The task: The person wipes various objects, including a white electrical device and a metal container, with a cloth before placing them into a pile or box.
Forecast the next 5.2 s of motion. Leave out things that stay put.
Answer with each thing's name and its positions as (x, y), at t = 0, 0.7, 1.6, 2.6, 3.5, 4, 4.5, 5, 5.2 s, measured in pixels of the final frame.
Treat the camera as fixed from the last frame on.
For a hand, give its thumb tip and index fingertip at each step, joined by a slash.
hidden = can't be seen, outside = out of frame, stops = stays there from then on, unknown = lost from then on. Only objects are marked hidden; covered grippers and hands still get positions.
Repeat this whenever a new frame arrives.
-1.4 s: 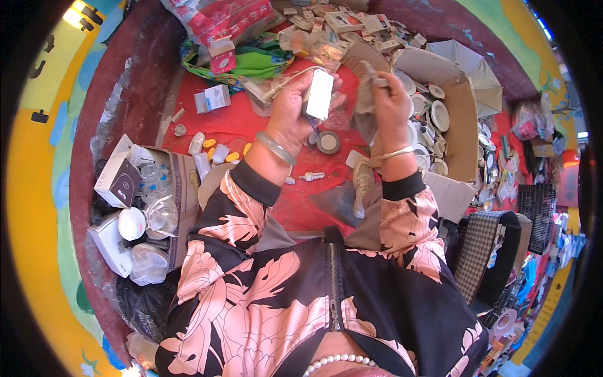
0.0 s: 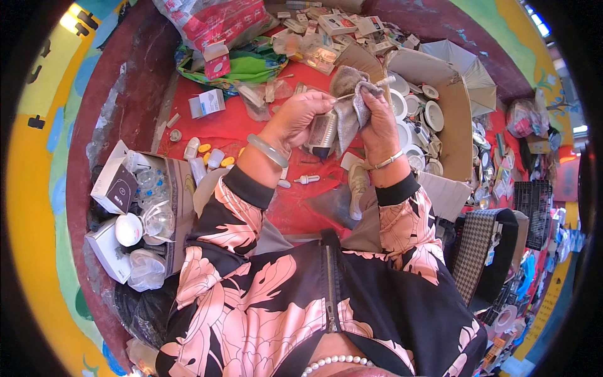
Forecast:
white electrical device with cable: (322, 131) (318, 139) (315, 146) (308, 144) (320, 147) (319, 150) (324, 149) (329, 149) (324, 150)
grey cloth: (351, 102) (341, 114) (369, 107) (407, 101) (355, 106) (378, 101) (355, 102) (363, 111) (362, 109)
left hand: (330, 100)/(336, 100) (334, 106)/(342, 107) (345, 111)/(346, 122) (329, 103)/(330, 115) (346, 108)/(350, 116) (346, 109)/(346, 123) (345, 110)/(344, 116) (355, 120)/(352, 132) (353, 119)/(351, 132)
right hand: (362, 92)/(361, 83) (353, 94)/(351, 90) (383, 86)/(373, 78) (426, 84)/(417, 82) (369, 87)/(365, 81) (399, 85)/(390, 80) (384, 78)/(369, 71) (384, 83)/(376, 82) (385, 82)/(377, 80)

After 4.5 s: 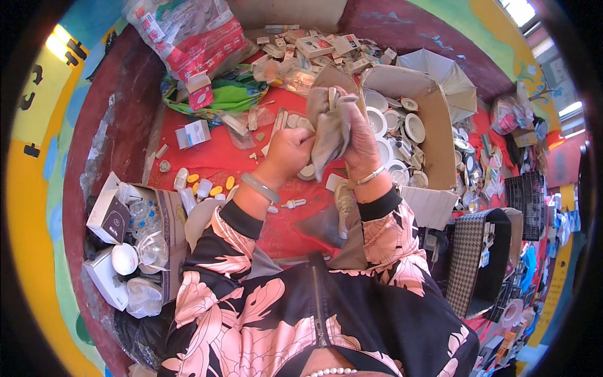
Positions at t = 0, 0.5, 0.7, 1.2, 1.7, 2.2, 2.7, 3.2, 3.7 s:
white electrical device with cable: (302, 176) (307, 175) (301, 177) (294, 155) (292, 143) (318, 133) (313, 121) stops
grey cloth: (329, 127) (338, 134) (338, 133) (365, 120) (307, 150) (337, 131) (342, 132) (341, 141) (352, 150)
left hand: (319, 136)/(319, 142) (330, 145)/(328, 157) (328, 144)/(327, 157) (286, 116)/(292, 121) (290, 114)/(296, 116) (331, 136)/(330, 124) (315, 125)/(320, 112) (324, 137)/(327, 119) (317, 129)/(324, 116)
right hand: (354, 101)/(340, 95) (357, 105)/(349, 105) (358, 103)/(349, 102) (390, 97)/(373, 92) (303, 133)/(304, 117) (347, 110)/(345, 103) (348, 125)/(349, 110) (339, 139)/(336, 123) (358, 129)/(355, 115)

